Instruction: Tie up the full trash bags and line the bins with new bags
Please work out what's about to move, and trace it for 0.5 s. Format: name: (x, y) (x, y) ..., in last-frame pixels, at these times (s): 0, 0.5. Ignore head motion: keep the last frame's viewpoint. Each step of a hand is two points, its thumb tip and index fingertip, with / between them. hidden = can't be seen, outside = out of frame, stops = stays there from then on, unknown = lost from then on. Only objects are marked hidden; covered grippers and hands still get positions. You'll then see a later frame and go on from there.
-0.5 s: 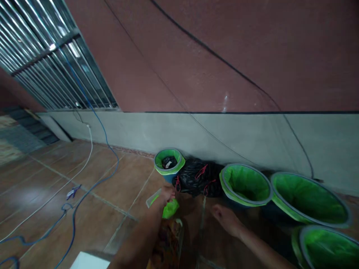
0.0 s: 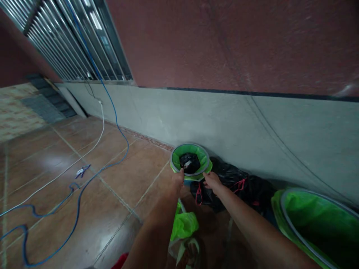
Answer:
right hand: (203, 173)/(203, 175) (201, 183)/(200, 184)

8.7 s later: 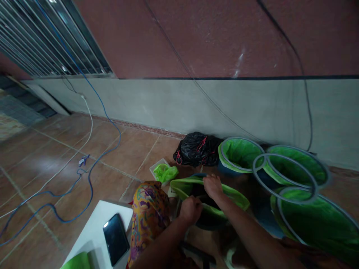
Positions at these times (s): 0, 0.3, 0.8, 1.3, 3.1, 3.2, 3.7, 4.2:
full green drawstring trash bag: (206, 195) (205, 196) (210, 202) (212, 208) (210, 204) (209, 202) (206, 201) (209, 203)
left hand: (200, 206)/(202, 207) (201, 203)/(204, 205) (204, 199)/(205, 202) (203, 186)/(202, 189) (212, 193)/(211, 199) (210, 188)/(210, 196) (209, 188)/(209, 188) (203, 191)/(208, 188)
right hand: (206, 181)/(204, 184) (210, 178)/(210, 182) (217, 170)/(214, 174) (218, 165)/(216, 169) (201, 172)/(199, 176) (210, 176)/(208, 173) (216, 205)/(215, 209) unknown

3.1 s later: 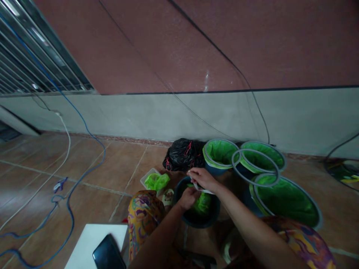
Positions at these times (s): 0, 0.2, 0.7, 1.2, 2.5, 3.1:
left hand: (201, 192)/(202, 197) (199, 187)/(201, 195) (198, 187)/(198, 187) (193, 192)/(197, 188) unknown
right hand: (189, 174)/(188, 178) (197, 176)/(196, 174) (206, 202)/(206, 206) unknown

